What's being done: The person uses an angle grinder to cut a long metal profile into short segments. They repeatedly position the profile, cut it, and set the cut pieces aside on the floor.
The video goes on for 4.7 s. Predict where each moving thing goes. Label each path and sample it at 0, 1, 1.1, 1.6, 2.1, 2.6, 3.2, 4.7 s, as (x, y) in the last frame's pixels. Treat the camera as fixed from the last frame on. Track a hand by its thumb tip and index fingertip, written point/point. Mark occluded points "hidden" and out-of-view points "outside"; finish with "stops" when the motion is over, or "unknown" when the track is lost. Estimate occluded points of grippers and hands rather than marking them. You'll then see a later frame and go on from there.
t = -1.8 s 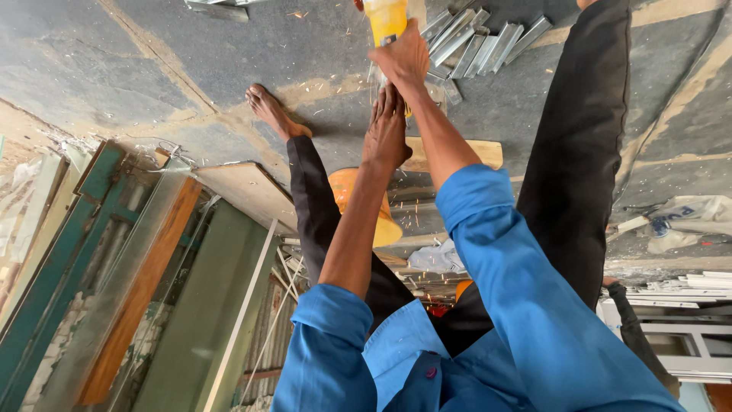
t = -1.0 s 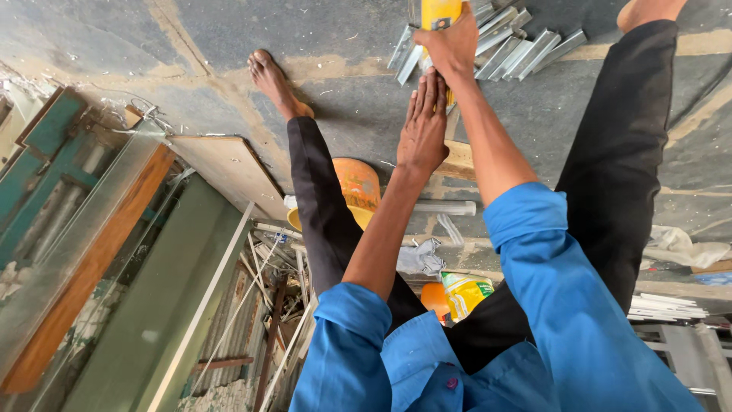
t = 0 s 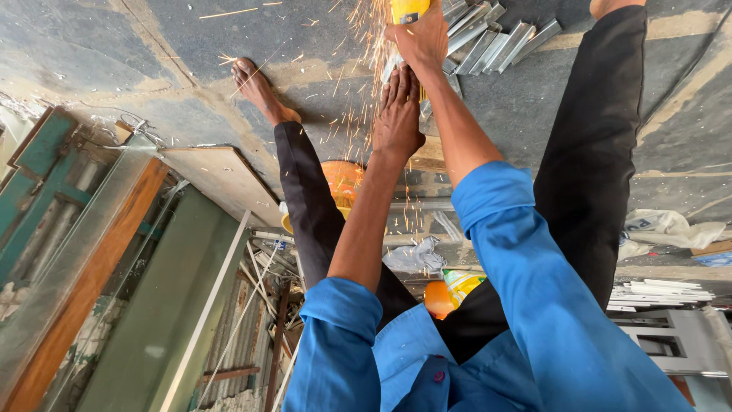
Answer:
yellow angle grinder: (409, 17) (434, 42) (432, 24) (451, 26) (444, 35) (460, 12) outside outside
left hand: (411, 130)/(411, 69) (429, 148)/(431, 99) (435, 138)/(432, 87) (361, 130)/(316, 103) (355, 124)/(305, 98) (353, 114)/(297, 95) (346, 105)/(290, 94) (345, 105)/(282, 98)
right hand: (396, 30)/(419, 6) (414, 63)/(425, 48) (413, 50)/(425, 33) (432, 4)/outside (431, 4)/(445, 3) (443, 0)/outside outside outside

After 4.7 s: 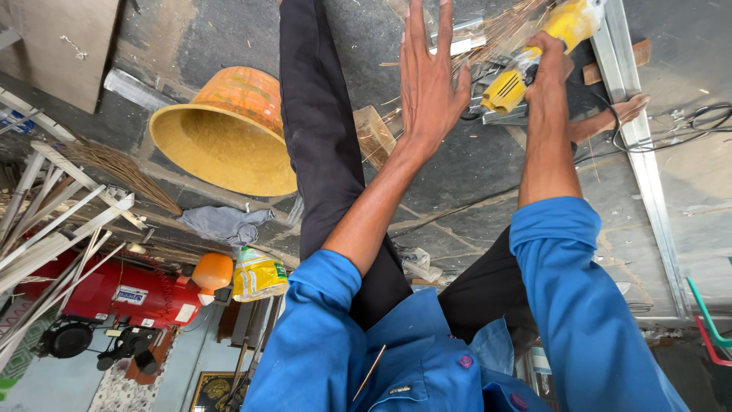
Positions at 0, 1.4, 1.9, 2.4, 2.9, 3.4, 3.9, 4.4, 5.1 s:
yellow angle grinder: (549, 48) (564, 64) (562, 38) (554, 29) (538, 39) (530, 43) (533, 43) (525, 48) (520, 51)
left hand: (462, 66)/(442, 0) (516, 129)/(557, 85) (486, 119)/(527, 74) (479, 122)/(521, 67) (468, 128)/(509, 71) (461, 130)/(503, 80) (462, 136)/(504, 82) (456, 141)/(495, 85) (455, 140)/(492, 88)
right hand: (535, 38)/(537, 39) (553, 53)/(555, 59) (536, 43)/(543, 46) (530, 41)/(534, 44) (519, 45)/(527, 51) (509, 50)/(520, 55) (506, 50)/(517, 56) (499, 54)/(510, 62) (496, 55)/(504, 63)

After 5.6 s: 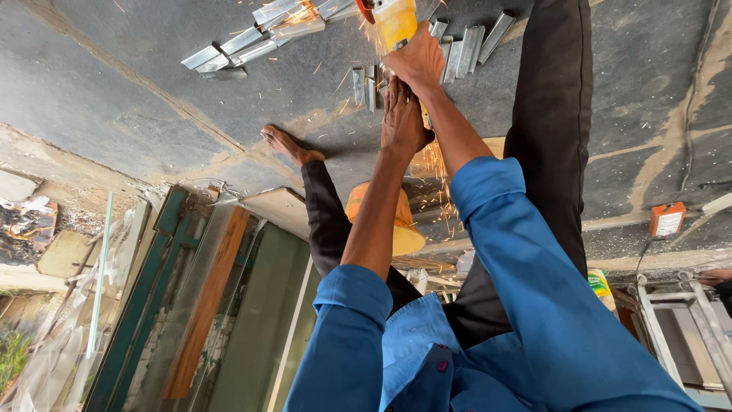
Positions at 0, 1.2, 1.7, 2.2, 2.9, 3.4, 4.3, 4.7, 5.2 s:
yellow angle grinder: (397, 29) (399, 29) (436, 32) outside outside outside outside outside outside
left hand: (433, 133)/(407, 75) (431, 133)/(408, 77) (445, 132)/(437, 89) (502, 44)/outside (528, 75)/outside (522, 79)/(482, 4) (477, 85)/(450, 15) (478, 93)/(448, 19) (477, 97)/(448, 23)
right hand: (391, 60)/(415, 35) (390, 60)/(417, 39) (421, 63)/(431, 50) outside outside outside (430, 3)/outside (426, 10)/outside (429, 17)/outside

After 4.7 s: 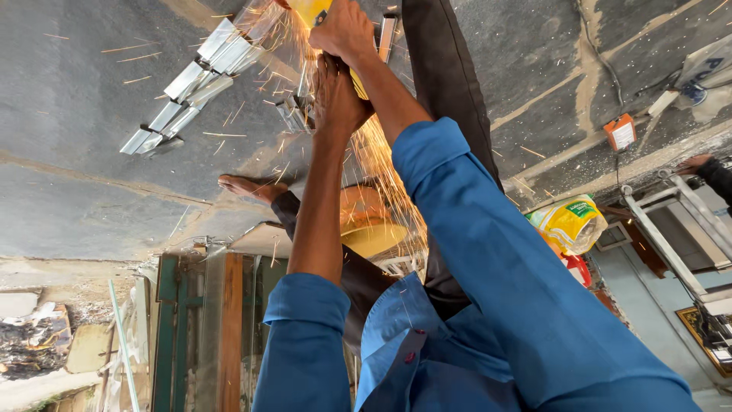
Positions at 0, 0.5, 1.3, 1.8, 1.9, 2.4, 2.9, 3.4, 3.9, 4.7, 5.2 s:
yellow angle grinder: (317, 17) (320, 23) (326, 21) (332, 15) (334, 17) (336, 20) (335, 13) (342, 18) (357, 31) (363, 2) (360, 4)
left hand: (385, 97)/(334, 44) (386, 100)/(336, 47) (391, 110)/(344, 56) (399, 104)/(351, 56) (399, 105)/(351, 57) (398, 106)/(355, 59) (396, 102)/(351, 53) (404, 107)/(362, 60) (414, 122)/(378, 73) (436, 85)/(378, 39) (428, 88)/(372, 43)
right hand: (314, 40)/(337, 2) (320, 45)/(339, 16) (330, 44)/(349, 9) (335, 53)/(360, 18) (335, 54)/(361, 18) (336, 56)/(361, 23) (335, 49)/(358, 13) (343, 54)/(364, 24) (359, 62)/(374, 41) (364, 20)/(370, 9) (361, 19)/(369, 11)

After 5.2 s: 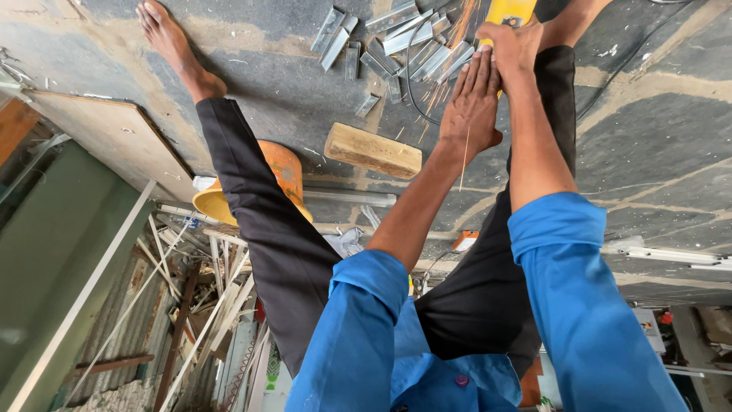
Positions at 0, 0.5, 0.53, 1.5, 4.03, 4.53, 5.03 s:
yellow angle grinder: (507, 17) (504, 17) (504, 17) (496, 64) (131, 107) (109, 119) (101, 117)
left hand: (492, 135)/(491, 58) (485, 134)/(486, 61) (484, 134)/(485, 62) (453, 166)/(437, 114) (197, 163)/(182, 136) (160, 174)/(151, 148) (150, 178)/(142, 150)
right hand: (483, 27)/(494, 28) (478, 31)/(492, 24) (478, 31)/(494, 23) (467, 92)/(467, 84) outside outside outside

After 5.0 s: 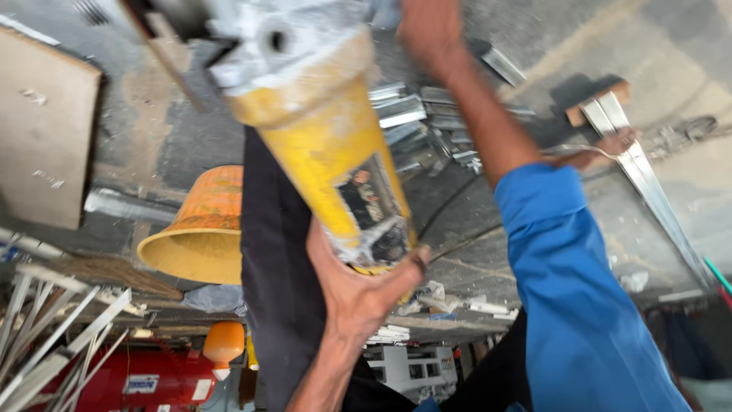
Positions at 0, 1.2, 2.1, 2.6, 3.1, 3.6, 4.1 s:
yellow angle grinder: (320, 137) (456, 143) (450, 162) (443, 156) (462, 138) (567, 127) (557, 98)
long metal profile: (648, 189) (648, 189) (635, 170) (658, 175) (699, 184) stops
left hand: (424, 252)/(381, 203) (488, 222)/(470, 186) (501, 239)/(480, 208) (493, 246)/(474, 215) (480, 231)/(460, 181) (529, 228)/(524, 171) (526, 171)/(496, 129)
right hand: (419, 27)/(406, 11) (596, 159)/(637, 138) (572, 123)/(594, 108) unknown

